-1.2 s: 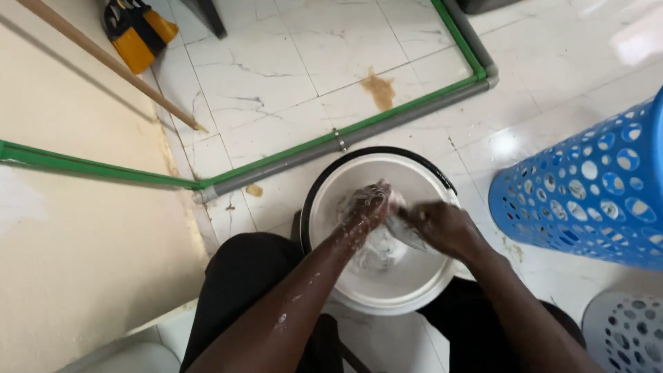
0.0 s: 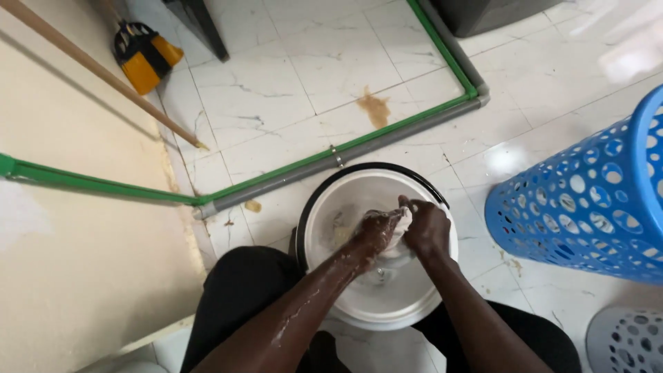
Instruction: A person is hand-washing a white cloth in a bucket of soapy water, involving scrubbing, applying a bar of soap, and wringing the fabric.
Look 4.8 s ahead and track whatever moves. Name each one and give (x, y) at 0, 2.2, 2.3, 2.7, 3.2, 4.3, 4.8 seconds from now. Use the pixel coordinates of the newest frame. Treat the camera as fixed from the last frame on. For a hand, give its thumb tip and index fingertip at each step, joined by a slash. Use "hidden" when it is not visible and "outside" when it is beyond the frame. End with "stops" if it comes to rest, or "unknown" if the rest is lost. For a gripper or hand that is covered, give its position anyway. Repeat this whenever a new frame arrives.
white cloth: (400, 224) (381, 245) (397, 251) (370, 241) (410, 254) (381, 233) (404, 239)
left hand: (398, 212)/(403, 218) (373, 232)/(376, 233) (388, 234)/(380, 234) (375, 218)/(385, 219) (409, 226)/(414, 231) (367, 230)/(374, 231) (386, 201)/(396, 206)
right hand: (406, 201)/(409, 211) (390, 219)/(395, 217) (391, 211)/(389, 212) (366, 231)/(377, 232) (407, 220)/(408, 221) (370, 235)/(378, 225) (392, 231)/(409, 232)

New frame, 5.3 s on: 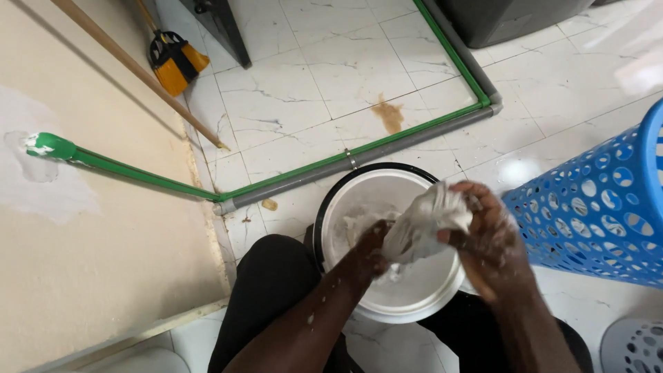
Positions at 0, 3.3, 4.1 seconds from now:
white cloth: (427, 220) outside hidden
left hand: (401, 240)/(399, 235) (440, 214)/(421, 218) (420, 205)/(407, 201)
right hand: (446, 230)/(453, 198) outside (346, 251)/(352, 246)

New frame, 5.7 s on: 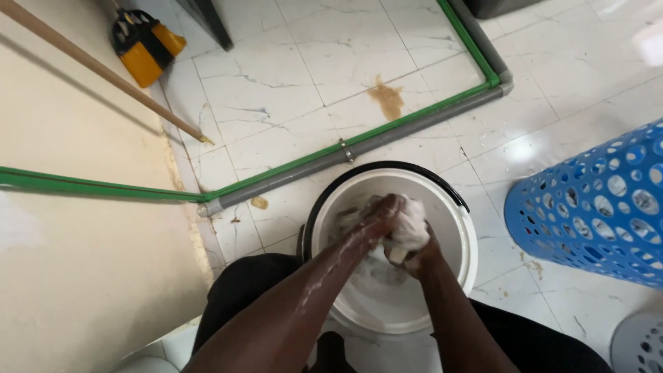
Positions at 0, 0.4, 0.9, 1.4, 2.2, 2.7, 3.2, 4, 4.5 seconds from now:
white cloth: (408, 223) (402, 233) (422, 228) (416, 228) (402, 211) (424, 235) (411, 231) (410, 231) (438, 224)
pale yellow soap bar: (398, 253) (442, 250) (465, 259) (430, 253) (447, 238) (535, 251) (448, 245) (471, 244) (497, 254)
left hand: (401, 208)/(400, 217) (383, 218)/(380, 231) (400, 205)/(407, 185) (408, 205)/(408, 218) (398, 197)/(403, 195) (377, 180)/(371, 187) (401, 223)/(433, 190) (423, 221)/(429, 203) (419, 239)/(403, 234)
right hand: (397, 233)/(399, 214) (423, 236)/(425, 223) (431, 267)/(429, 233) (406, 234)/(418, 206) (445, 209)/(449, 206) (538, 245)/(519, 209) (425, 242)/(425, 208) (448, 216)/(446, 203) (493, 229)/(489, 210)

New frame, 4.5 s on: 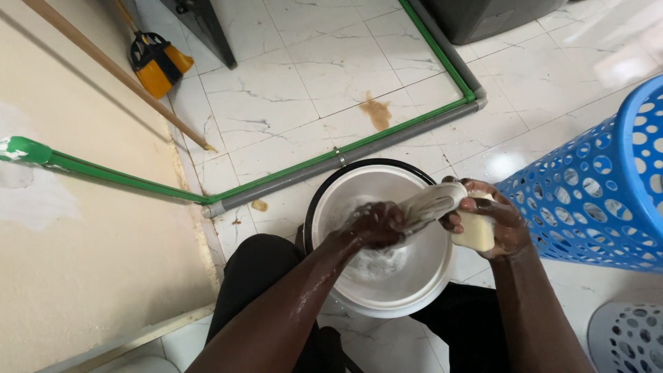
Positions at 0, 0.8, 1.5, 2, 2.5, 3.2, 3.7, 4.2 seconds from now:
white cloth: (423, 209) (401, 206) (425, 204) (443, 208) (405, 211) (396, 231) (397, 226) (394, 244)
pale yellow soap bar: (473, 227) (447, 222) (482, 234) (514, 236) (448, 228) hidden hidden hidden
left hand: (407, 227)/(392, 225) (403, 185)/(414, 182) (397, 217)/(391, 225) (384, 203)/(384, 211) (418, 177)/(416, 177) (398, 201)/(384, 215) (410, 220)/(398, 231) (393, 239)/(386, 232)
right hand: (469, 206)/(465, 189) (433, 188)/(433, 192) (480, 238)/(475, 206) (540, 202)/(515, 210) (424, 192)/(431, 193) (403, 204)/(414, 207) (409, 222)/(408, 215) (408, 205)/(414, 212)

